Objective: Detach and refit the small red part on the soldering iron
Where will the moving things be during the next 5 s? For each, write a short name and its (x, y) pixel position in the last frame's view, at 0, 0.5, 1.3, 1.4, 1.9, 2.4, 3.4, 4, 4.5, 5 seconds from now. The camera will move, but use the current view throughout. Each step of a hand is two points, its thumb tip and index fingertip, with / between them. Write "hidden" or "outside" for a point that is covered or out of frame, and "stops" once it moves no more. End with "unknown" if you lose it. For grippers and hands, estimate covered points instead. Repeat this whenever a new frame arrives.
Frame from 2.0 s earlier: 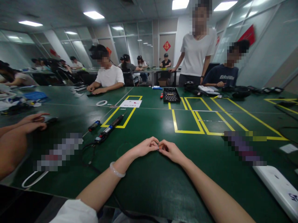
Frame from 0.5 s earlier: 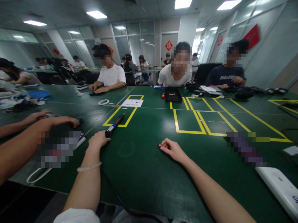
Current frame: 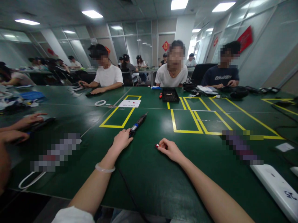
black and blue corded soldering iron: (135, 128) (163, 134) (166, 136) (166, 136) (164, 136) (128, 131) (107, 127) (106, 130) stops
left hand: (132, 138)/(131, 130) (155, 147)/(157, 136) (158, 150)/(160, 138) (159, 149)/(160, 139) (157, 147)/(157, 137) (126, 140)/(124, 133) (102, 137)/(99, 138) (156, 142)/(158, 138) (157, 146)/(159, 144) (149, 138)/(150, 138)

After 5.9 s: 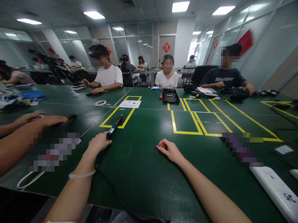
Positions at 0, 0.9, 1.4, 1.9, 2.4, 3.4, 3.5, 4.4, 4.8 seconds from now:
black and blue corded soldering iron: (113, 130) (158, 133) (164, 137) (166, 135) (166, 135) (111, 130) stops
small red part: (156, 147) (158, 145) (156, 148) hidden hidden (105, 139) (104, 139) (111, 132) (115, 129)

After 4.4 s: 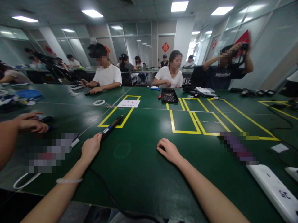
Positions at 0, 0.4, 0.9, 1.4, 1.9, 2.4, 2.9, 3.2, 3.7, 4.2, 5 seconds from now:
black and blue corded soldering iron: (108, 129) (109, 129) (109, 129) (109, 129) (109, 129) (109, 129) (109, 130) (109, 130) (135, 129) (160, 134) (161, 134)
small red part: (109, 132) (113, 128) (134, 136) (158, 144) (157, 142) (156, 144) (155, 145) (155, 146) (155, 146) (155, 145) hidden
left hand: (102, 136)/(100, 134) (115, 132)/(115, 128) (160, 152)/(163, 139) (159, 146)/(158, 145) (158, 145)/(158, 142) (151, 140)/(151, 139) unknown
right hand: (159, 149)/(159, 149) (159, 148)/(159, 148) (157, 148)/(157, 148) (158, 143)/(160, 143) (159, 141)/(158, 143) (156, 145)/(157, 144) (156, 146)/(158, 147) stops

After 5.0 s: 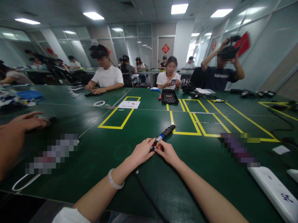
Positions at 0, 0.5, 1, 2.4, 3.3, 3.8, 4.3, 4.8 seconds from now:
black and blue corded soldering iron: (162, 136) (163, 136) (149, 133) (105, 130) (105, 130) (105, 130) (104, 131) (121, 129)
small red part: hidden hidden hidden (123, 132) (157, 147) (156, 147) (154, 148) (154, 149)
left hand: (154, 152)/(156, 139) (158, 149)/(159, 138) (144, 146)/(144, 136) (125, 135)/(125, 134) (157, 148)/(157, 147) (155, 147)/(156, 146) (101, 142)/(97, 135) (119, 139)/(117, 132)

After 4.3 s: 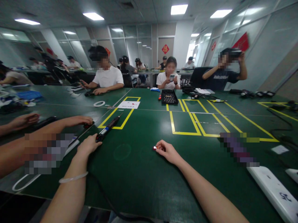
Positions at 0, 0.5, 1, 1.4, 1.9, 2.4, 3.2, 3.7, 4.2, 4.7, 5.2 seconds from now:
black and blue corded soldering iron: (105, 131) (122, 129) (157, 133) (162, 136) (163, 137) (165, 136) (135, 133) (105, 131) stops
small red part: (155, 148) (154, 149) (156, 147) (156, 146) (156, 146) (145, 145) (127, 144) (124, 140) (120, 135) (117, 130) (161, 148)
left hand: (102, 142)/(98, 135) (119, 139)/(118, 132) (151, 147)/(152, 136) (156, 151)/(157, 138) (156, 152)/(159, 139) (159, 151)/(161, 139) (130, 146)/(130, 136) (102, 141)/(100, 134) (99, 139)/(96, 136) (119, 132)/(119, 130) (158, 151)/(161, 140)

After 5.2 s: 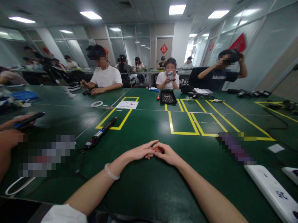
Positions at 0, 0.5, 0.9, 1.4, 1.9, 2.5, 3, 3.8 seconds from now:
black and blue corded soldering iron: (99, 133) (99, 133) (99, 133) (100, 132) (108, 132) (146, 134) (160, 137) (160, 137)
small red part: (158, 149) (154, 146) (154, 146) (153, 147) (152, 149) (153, 148) (155, 148) hidden
left hand: (156, 152)/(159, 141) (155, 145)/(156, 144) (156, 149)/(156, 148) (105, 138)/(98, 131) (107, 142)/(104, 134) (143, 146)/(144, 135) (154, 151)/(156, 140) (157, 149)/(155, 140)
right hand: (154, 153)/(152, 151) (155, 148)/(156, 148) (155, 148)/(155, 146) (154, 149)/(154, 148) (153, 150)/(154, 149) (154, 150)/(155, 148) (155, 151)/(157, 148) (157, 147)/(156, 149)

